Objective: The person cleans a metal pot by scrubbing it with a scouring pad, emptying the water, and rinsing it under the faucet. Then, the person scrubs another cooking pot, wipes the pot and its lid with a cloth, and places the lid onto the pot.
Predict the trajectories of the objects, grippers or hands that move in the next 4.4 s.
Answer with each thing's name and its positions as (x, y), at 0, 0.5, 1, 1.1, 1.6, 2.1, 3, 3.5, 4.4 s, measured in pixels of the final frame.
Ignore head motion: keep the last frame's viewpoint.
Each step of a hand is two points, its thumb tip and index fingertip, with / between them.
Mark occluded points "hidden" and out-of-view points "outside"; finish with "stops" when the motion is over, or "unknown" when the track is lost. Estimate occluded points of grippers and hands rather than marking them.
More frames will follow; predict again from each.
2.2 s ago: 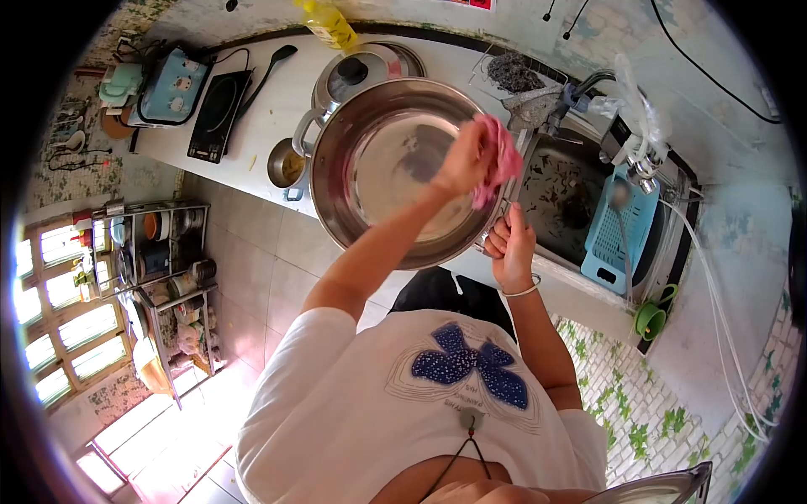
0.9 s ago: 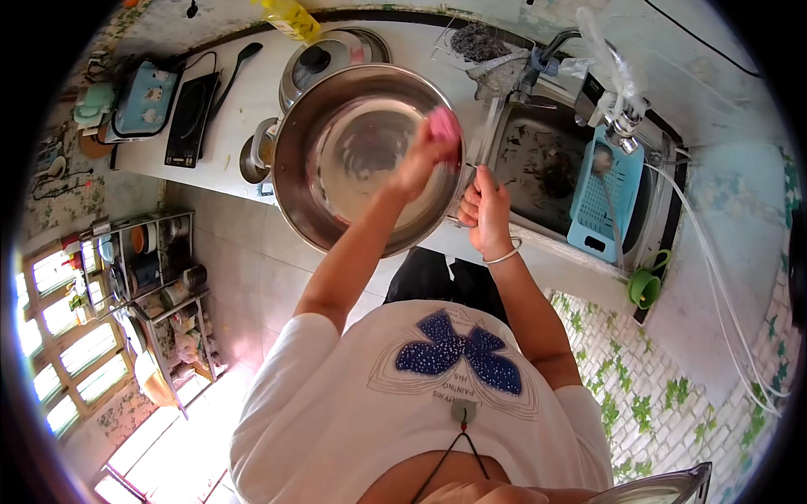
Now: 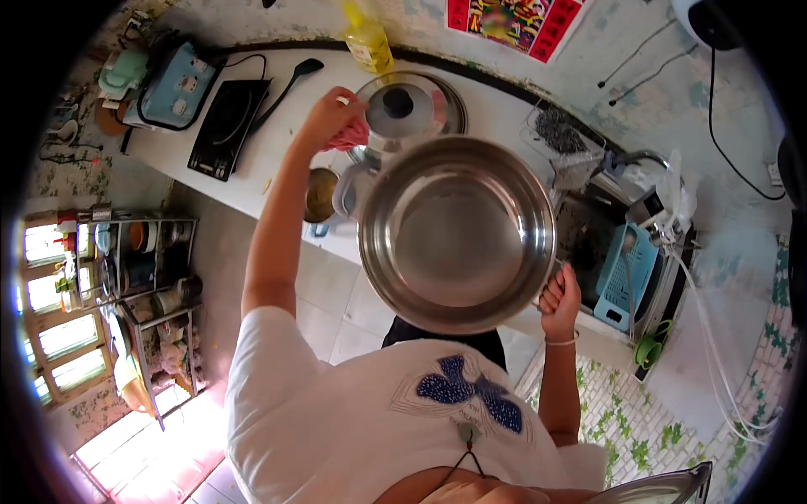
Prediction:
domed steel lid with black knob: (403, 113) (401, 117) (347, 72) (330, 64) (304, 139) (646, 260) (623, 293) (661, 276) (662, 296)
pink cloth: (349, 135) (382, 127) (312, 109) (281, 116) (303, 219) (516, 268) (657, 252) (649, 316) (722, 350)
left hand: (364, 107)/(354, 107) (406, 112)/(392, 91) (320, 87)/(302, 62) (284, 88)/(266, 64) (265, 200)/(293, 149) (532, 222)/(538, 215) (646, 266)/(658, 257) (644, 325)/(653, 313) (704, 370)/(715, 374)
right hand: (570, 267)/(563, 285) (567, 270)/(560, 289) (565, 273)/(557, 291) (562, 273)/(554, 291) (540, 257)/(528, 237) (664, 358)/(662, 340) (664, 355)/(661, 342) (685, 344)/(678, 338) (688, 360)/(695, 352)

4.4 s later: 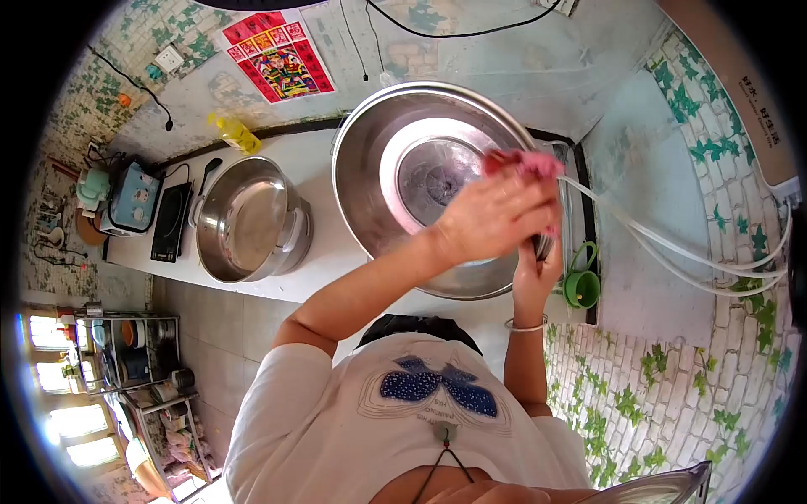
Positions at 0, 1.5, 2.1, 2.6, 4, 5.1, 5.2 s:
domed steel lid with black knob: (441, 189) (428, 201) (399, 198) (405, 184) (439, 170) (255, 210) (257, 212)
pink cloth: (527, 174) (409, 266) (441, 199) (464, 136) (308, 192) (196, 338) (197, 336)
left hand: (529, 218)/(551, 209) (310, 216)/(323, 210) (452, 264)/(476, 247) (472, 201)/(481, 178) (322, 200)/(318, 186) (180, 333)/(185, 328) (182, 329)/(187, 326)
right hand: (527, 232)/(536, 219) (536, 216)/(516, 208) (498, 239)/(493, 256) (518, 210)/(490, 218) (561, 227)/(542, 201) (283, 185)/(288, 188) (284, 189)/(291, 193)

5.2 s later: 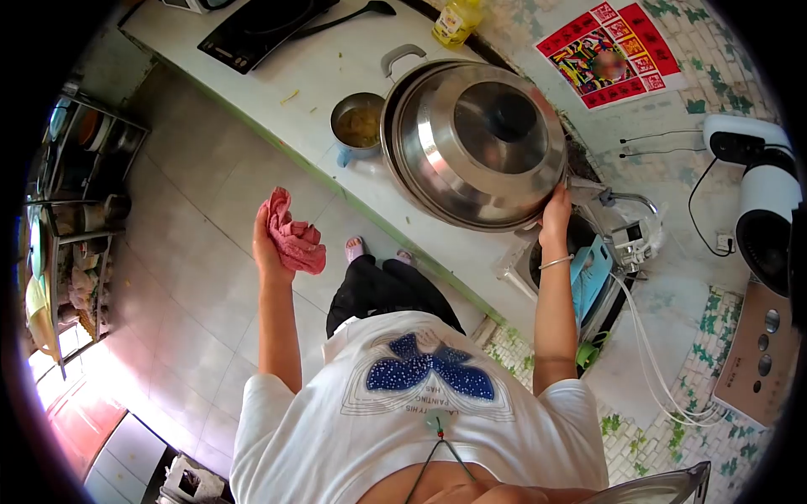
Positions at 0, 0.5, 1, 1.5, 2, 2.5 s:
domed steel lid with black knob: (480, 142) (461, 136) (463, 136) (470, 139) stops
pink cloth: (294, 236) (296, 228) (421, 168) (445, 59) (520, 200) (587, 286)
left hand: (263, 208)/(277, 208) (270, 204)/(289, 202) (439, 191)/(447, 154) (473, 54)/(470, 51) (522, 176)/(522, 180) (595, 281)/(593, 273)
right hand: (563, 183)/(548, 180) (526, 129)/(545, 121) (487, 104)/(498, 93) (492, 102)/(501, 90) (525, 144)/(545, 116) (588, 291)/(588, 287)

